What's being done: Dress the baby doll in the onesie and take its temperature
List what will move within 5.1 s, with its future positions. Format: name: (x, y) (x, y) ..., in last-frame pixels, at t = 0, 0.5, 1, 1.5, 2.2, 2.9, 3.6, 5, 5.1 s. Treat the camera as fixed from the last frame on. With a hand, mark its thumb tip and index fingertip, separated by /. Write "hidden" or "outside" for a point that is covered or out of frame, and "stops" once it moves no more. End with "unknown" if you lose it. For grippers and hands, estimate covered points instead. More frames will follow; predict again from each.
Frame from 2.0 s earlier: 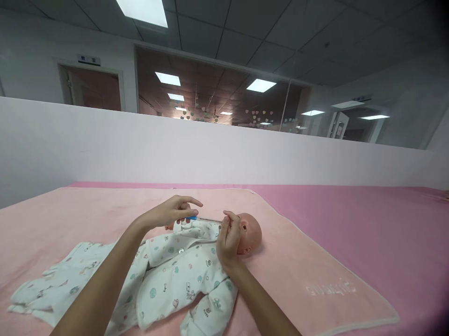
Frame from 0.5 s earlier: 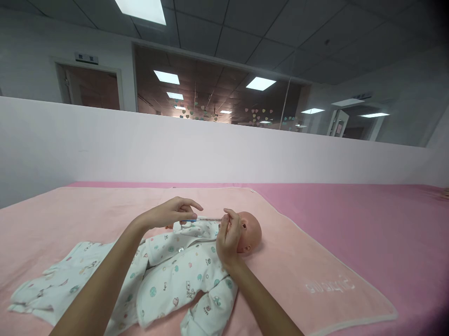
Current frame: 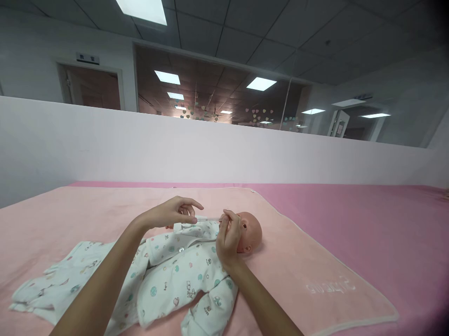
glass thermometer with blue end: (208, 218) (208, 219) (218, 211) (289, 282) (271, 280) stops
white patterned baby onesie: (168, 275) (168, 275) (168, 275) (160, 268) stops
left hand: (198, 220)/(203, 211) (199, 216)/(203, 213) (204, 204)/(207, 201) (223, 230)/(223, 233) (214, 242)/(219, 222) (214, 240)/(219, 222) (214, 240)/(224, 228) stops
right hand: (225, 219)/(223, 212) (226, 219)/(224, 211) (241, 210)/(240, 204) (320, 286)/(318, 278) (221, 237)/(213, 234) (222, 238)/(213, 228) (223, 239)/(215, 234) stops

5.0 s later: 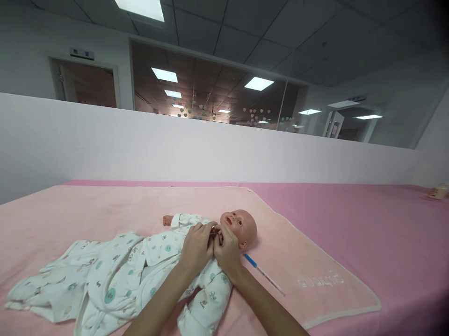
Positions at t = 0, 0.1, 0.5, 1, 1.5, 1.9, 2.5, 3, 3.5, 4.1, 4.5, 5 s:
white patterned baby onesie: (156, 266) (156, 266) (155, 266) (156, 267) (155, 265) (156, 267) (156, 268) (158, 264) (163, 272) (157, 278) stops
left hand: (211, 237)/(219, 225) (211, 237)/(219, 225) (210, 236)/(216, 221) (211, 237)/(218, 221) (212, 237)/(218, 225) (210, 238)/(216, 224) (208, 233)/(215, 226) (206, 236)/(205, 237) (191, 242)/(195, 239) (185, 236)/(192, 237) (188, 235)/(192, 240) (190, 244)/(192, 243)
right hand: (219, 235)/(211, 233) (219, 235)/(211, 233) (219, 235)/(212, 232) (220, 234)/(213, 230) (221, 235)/(213, 230) (219, 234)/(212, 231) (216, 234)/(210, 232) (215, 238)/(208, 239) (197, 243)/(189, 242) (200, 245)/(196, 243) stops

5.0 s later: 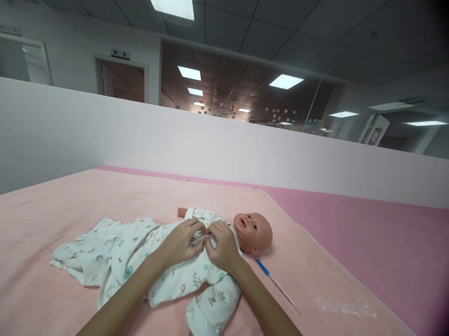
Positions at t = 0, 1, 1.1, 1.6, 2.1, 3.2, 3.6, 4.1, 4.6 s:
left hand: (202, 239)/(204, 238) (200, 241)/(202, 243) (200, 242)/(202, 242) (202, 237)/(203, 238) (202, 231)/(202, 227) (183, 249)/(192, 240) (180, 250)/(192, 240) (180, 249)/(188, 241) (179, 248)/(189, 242)
right hand: (211, 239)/(208, 240) (209, 239)/(207, 240) (209, 239)/(207, 240) (211, 236)/(207, 239) (208, 241)/(203, 236) (195, 241)/(195, 244) stops

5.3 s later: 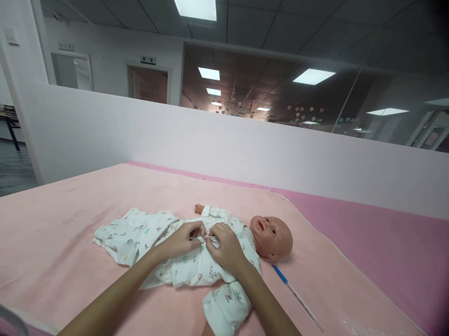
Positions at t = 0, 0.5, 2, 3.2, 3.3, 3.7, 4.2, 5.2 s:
glass thermometer with blue end: (297, 296) (297, 296) hidden (253, 224) (254, 234) (258, 269) (284, 298) (276, 283)
white patterned baby onesie: (183, 261) (183, 261) (178, 245) (178, 245) (178, 245) (178, 245) (178, 245) (183, 246)
left hand: (199, 241)/(202, 240) (203, 243)/(206, 246) (217, 218)/(220, 224) (191, 207)/(193, 208) (192, 207)/(194, 208) (193, 208)/(194, 210) (229, 242)/(236, 237) (230, 244)/(238, 236)

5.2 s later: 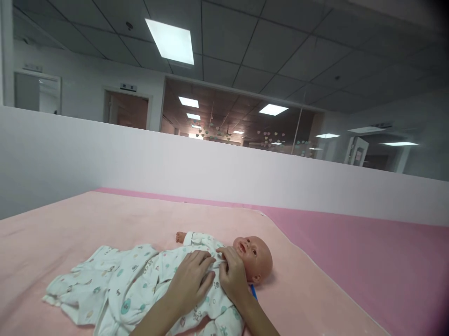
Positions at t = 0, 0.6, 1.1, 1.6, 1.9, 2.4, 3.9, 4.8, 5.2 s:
left hand: (212, 271)/(220, 261) (212, 271)/(219, 260) (211, 271)/(218, 262) (210, 270)/(214, 264) (205, 264)/(207, 266) (205, 266)/(209, 267) (206, 267)/(212, 270) (205, 267)/(209, 266) (204, 265)/(208, 269)
right hand: (227, 265)/(216, 255) (228, 260)/(218, 256) (226, 261)/(215, 259) (224, 259)/(216, 251) (226, 258)/(217, 253) (223, 264)/(213, 262) (222, 266)/(213, 267) stops

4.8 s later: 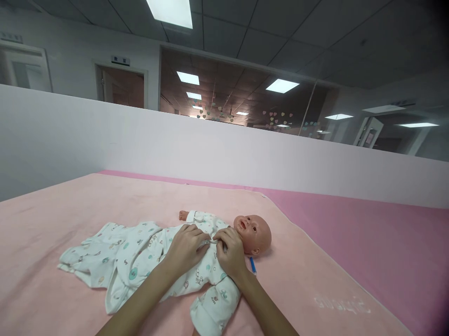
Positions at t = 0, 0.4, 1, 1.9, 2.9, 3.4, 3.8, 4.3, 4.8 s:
left hand: (207, 242)/(211, 242) (206, 241)/(210, 244) (206, 241)/(208, 247) (208, 245)/(210, 244) (204, 239)/(211, 240) (201, 242)/(197, 246) (202, 227)/(192, 248) (194, 262)/(191, 253) (189, 253)/(190, 253)
right hand: (222, 241)/(214, 242) (222, 241)/(214, 243) (222, 241)/(214, 243) (222, 241)/(214, 243) (223, 242)/(218, 246) (224, 243)/(221, 248) stops

